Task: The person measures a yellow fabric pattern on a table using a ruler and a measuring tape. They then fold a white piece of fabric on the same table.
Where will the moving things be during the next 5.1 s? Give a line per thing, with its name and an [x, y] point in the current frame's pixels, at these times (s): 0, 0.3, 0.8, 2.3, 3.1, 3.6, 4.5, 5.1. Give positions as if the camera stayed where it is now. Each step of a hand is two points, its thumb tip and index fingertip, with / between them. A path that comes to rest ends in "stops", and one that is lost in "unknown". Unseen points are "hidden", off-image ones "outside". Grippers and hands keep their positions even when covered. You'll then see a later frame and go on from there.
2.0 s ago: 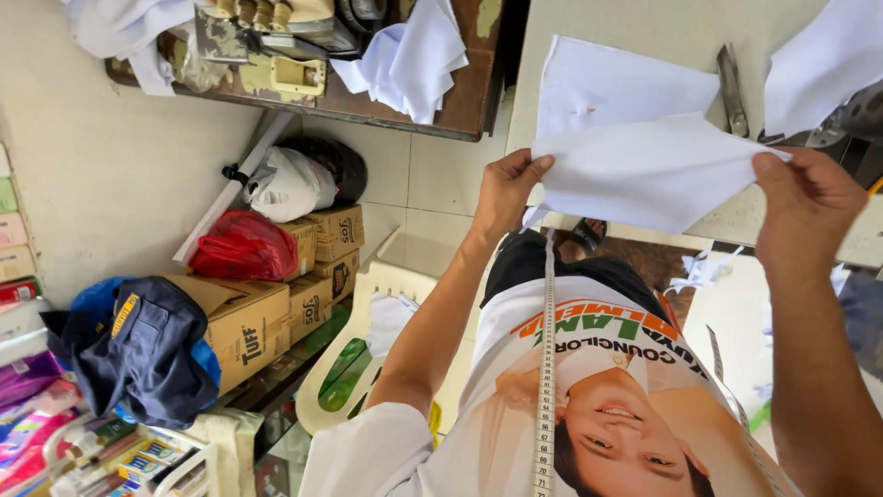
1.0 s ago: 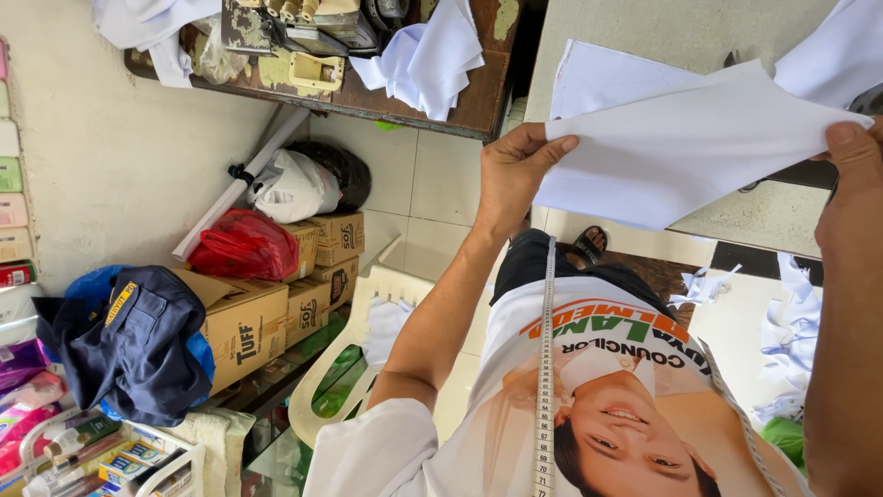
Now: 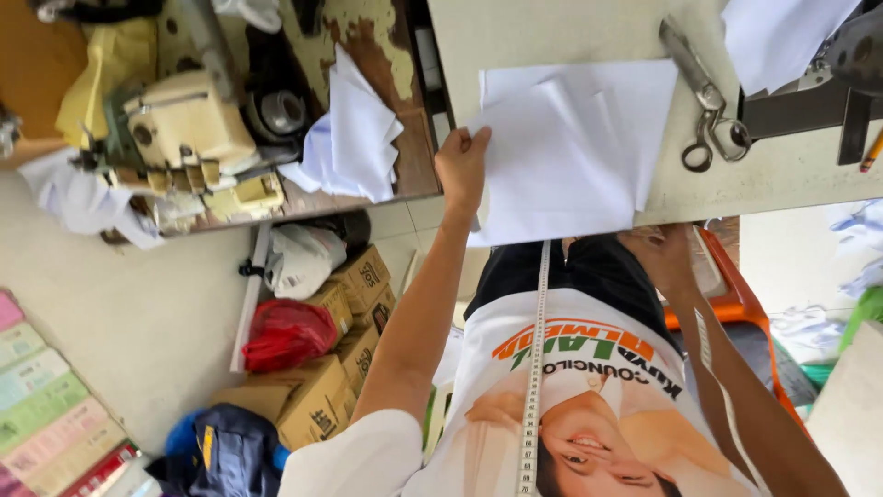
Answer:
white cut fabric piece with curved edges: [552, 166] [554, 163] [561, 162] [574, 160] [582, 163] stops
left hand: [481, 138]/[479, 143] [483, 126]/[482, 129] [487, 119]/[484, 122] [503, 134]/[500, 134] [508, 137]/[506, 135] stops
right hand: [608, 226]/[630, 219] [593, 234]/[596, 242] [602, 231]/[598, 235] [631, 221]/[623, 236] [633, 220]/[627, 235] stops

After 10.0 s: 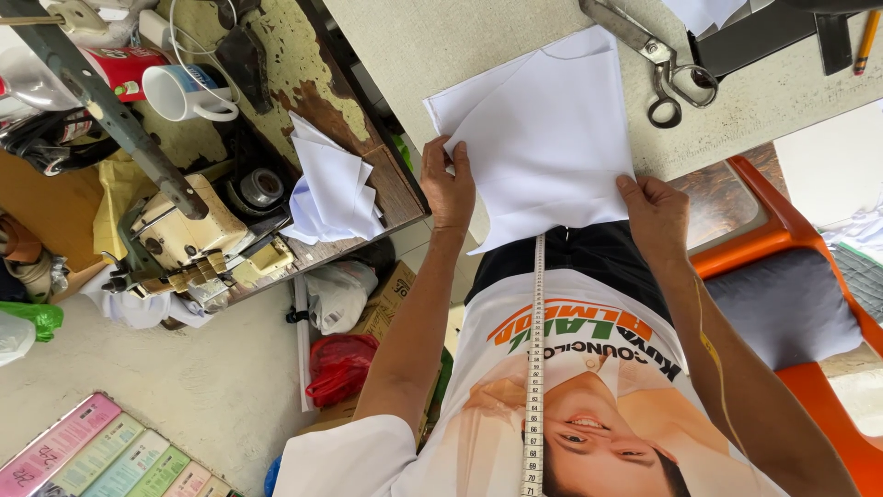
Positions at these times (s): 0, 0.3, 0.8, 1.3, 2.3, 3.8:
white cut fabric piece with curved edges: [541, 142] [540, 140] [541, 140] [541, 145] [538, 142] [327, 306]
left hand: [458, 144]/[454, 144] [458, 143]/[455, 142] [459, 141]/[453, 143] [456, 142]/[453, 151] [456, 129]/[438, 146] [269, 284]/[271, 296]
right hand: [625, 178]/[621, 197] [624, 178]/[620, 196] [621, 179]/[618, 194] [619, 178]/[624, 204] [615, 175]/[624, 207] [546, 187]/[539, 165]

